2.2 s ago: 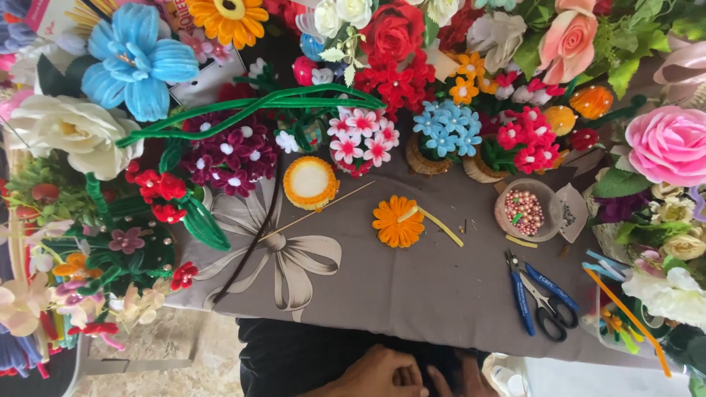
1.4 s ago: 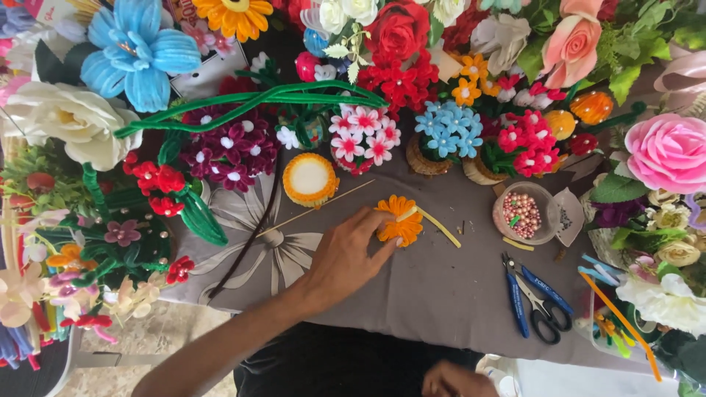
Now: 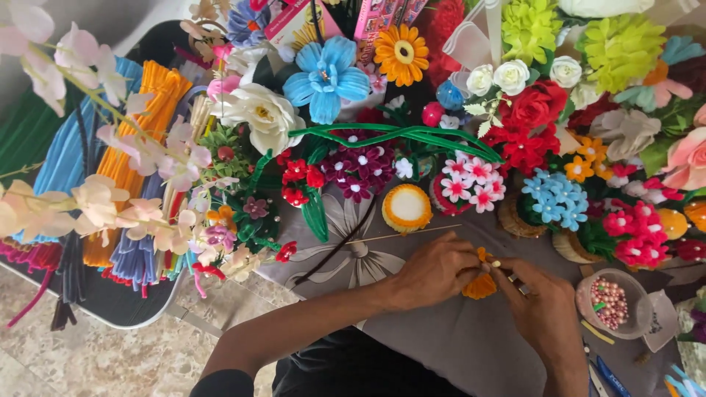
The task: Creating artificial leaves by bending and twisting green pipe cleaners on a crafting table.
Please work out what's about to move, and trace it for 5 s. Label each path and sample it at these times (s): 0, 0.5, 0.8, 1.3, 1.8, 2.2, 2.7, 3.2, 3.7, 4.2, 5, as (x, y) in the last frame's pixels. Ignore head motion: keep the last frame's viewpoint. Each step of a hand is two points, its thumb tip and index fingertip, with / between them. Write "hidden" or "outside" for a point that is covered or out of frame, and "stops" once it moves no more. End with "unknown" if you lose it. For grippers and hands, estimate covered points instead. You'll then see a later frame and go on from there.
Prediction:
orange pipe cleaner flower: (480, 276) (479, 278) (479, 277) (473, 274) (472, 266) (466, 261) (456, 268) (462, 261) stops
green pipe cleaner: (397, 133) (397, 133) (397, 133) (397, 133) (397, 133) (397, 133) (408, 134) (422, 130) (458, 96) (580, 158) (468, 359)
left hand: (479, 272)/(476, 276) (476, 273)/(471, 277) (478, 274)/(475, 272) (488, 290)/(468, 225) (489, 274)/(481, 255) (476, 279)/(471, 237) (454, 286)/(460, 238) (443, 295)/(446, 269) (435, 293)/(438, 277) (428, 256)/(433, 244) (471, 295)/(471, 297)
right hand: (494, 276)/(493, 265) (491, 273)/(491, 265) (494, 270)/(495, 261) (507, 267)/(504, 263) (499, 278)/(499, 263) (477, 219)/(480, 201) (350, 153)/(356, 136) (372, 134)/(373, 129) (421, 75)/(425, 72) (606, 96)/(607, 107) (468, 310)/(458, 301)

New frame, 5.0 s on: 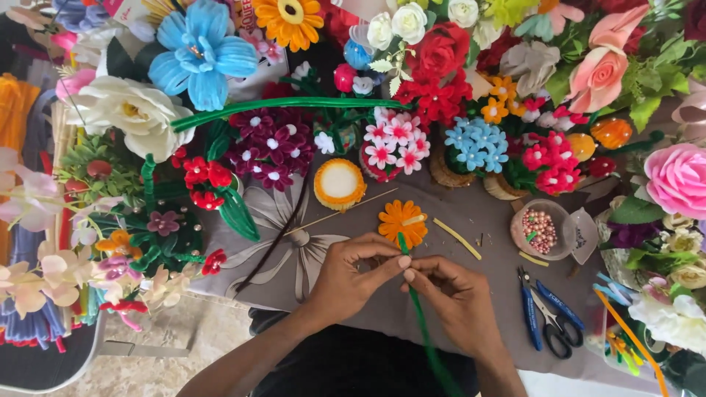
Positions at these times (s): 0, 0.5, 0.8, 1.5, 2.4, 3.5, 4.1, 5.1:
green pipe cleaner: (421, 318) (404, 283) (425, 294) (425, 321) (398, 331) (394, 354) (389, 339) (340, 319)
left hand: (408, 260)/(410, 261) (360, 209)/(364, 212) (359, 221)/(361, 224) (411, 255)/(412, 256) (407, 258)/(408, 253) (401, 253)/(405, 251) (401, 254)/(406, 243) (438, 265)/(448, 250)
right hand: (410, 274)/(400, 266) (418, 302)/(411, 291) (450, 313)/(435, 304) (436, 296)/(416, 297) (400, 301)/(408, 333) (402, 297)/(387, 326) (411, 305)/(388, 312) (437, 275)/(428, 269)

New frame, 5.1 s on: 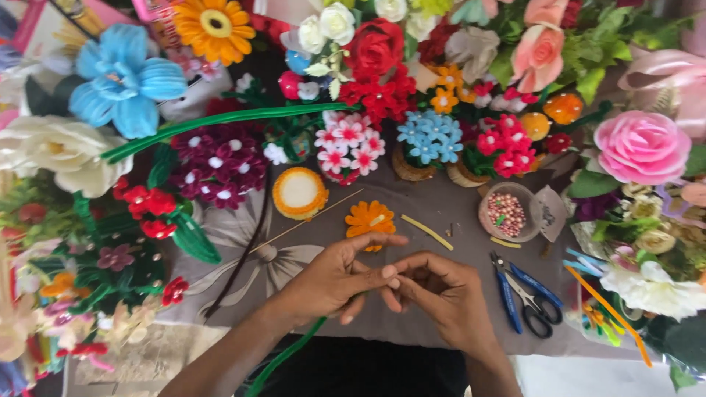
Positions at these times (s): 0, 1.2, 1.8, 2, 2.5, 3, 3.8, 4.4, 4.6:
green pipe cleaner: (309, 334) (354, 320) (370, 284) (358, 292) (354, 293) (350, 297) (345, 305) stops
left hand: (394, 267)/(409, 250) (399, 266)/(411, 273) (418, 245)/(419, 261) (418, 251)/(420, 261) (415, 246)/(416, 267) (408, 252)/(410, 266) (404, 252)/(408, 267) (407, 259)/(410, 273) (407, 258)/(410, 273)
right hand: (399, 277)/(390, 272) (420, 263)/(420, 242) (452, 240)/(456, 228) (447, 243)/(449, 232) (437, 254)/(429, 246) (429, 253)/(421, 245) (426, 259)/(420, 237) (423, 268)/(419, 250) (420, 266)/(416, 245)

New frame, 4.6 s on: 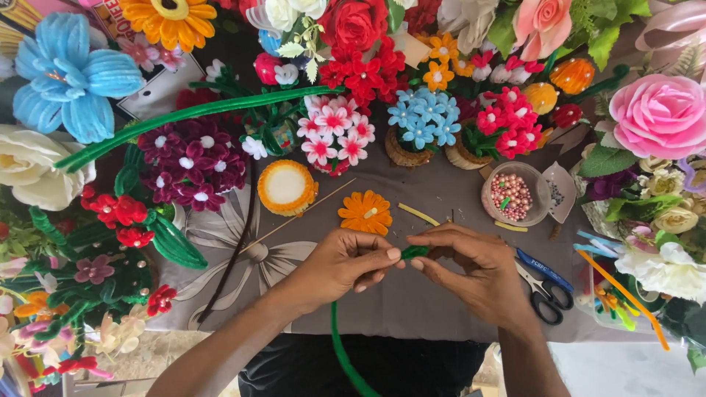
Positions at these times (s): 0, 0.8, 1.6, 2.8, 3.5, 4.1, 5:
green pipe cleaner: (334, 311) (332, 320) (322, 318) (324, 314) (319, 304) (332, 321) (323, 312)
right hand: (413, 264)/(408, 242) (411, 258)/(404, 255) (413, 274)/(410, 250) (409, 274)/(404, 254) (406, 272)/(404, 258) (402, 262)/(399, 259) (402, 282)/(401, 265)

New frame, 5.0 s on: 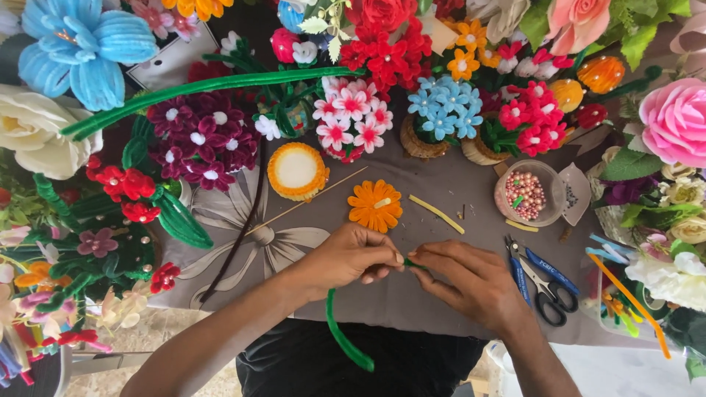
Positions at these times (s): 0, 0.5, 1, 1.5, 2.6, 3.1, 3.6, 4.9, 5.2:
green pipe cleaner: (330, 300) (334, 313) (350, 330) (352, 317) (393, 319) (462, 333) (454, 328) (457, 325) (447, 323)
left hand: (402, 257)/(401, 270) (408, 261)/(405, 273) (400, 275)/(395, 284) (405, 267)/(409, 274) (422, 261)/(422, 268) (421, 254)/(421, 262) (416, 249)/(420, 263) (417, 267)/(406, 280) (418, 267)/(401, 283)
right hand: (413, 275)/(413, 258) (414, 268)/(415, 261) (420, 267)/(425, 284) (424, 260)/(419, 267) (411, 280)/(408, 288) (435, 273)/(434, 276) (440, 264)/(442, 266) (434, 268)/(436, 260) (429, 264)/(433, 260)

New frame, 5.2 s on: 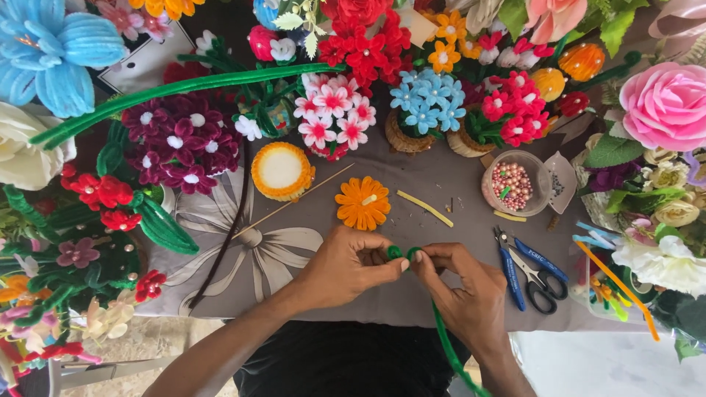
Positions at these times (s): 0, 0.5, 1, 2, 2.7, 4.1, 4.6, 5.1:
green pipe cleaner: (438, 316) (429, 309) (424, 309) (391, 306) (386, 305) (388, 302) (381, 305) (359, 324)
left hand: (407, 262)/(391, 279) (402, 257)/(390, 271) (406, 251)/(401, 267) (404, 254)/(401, 268) (403, 252)/(409, 253) (408, 253)/(410, 252) (408, 252)/(404, 265) (408, 287)/(404, 293)
right hand: (418, 259)/(422, 254) (414, 257)/(418, 249) (419, 255)/(416, 247) (415, 257)/(410, 250) (416, 256)/(413, 249) (415, 252)/(414, 246) (414, 254)/(414, 249) (419, 285)/(409, 269)

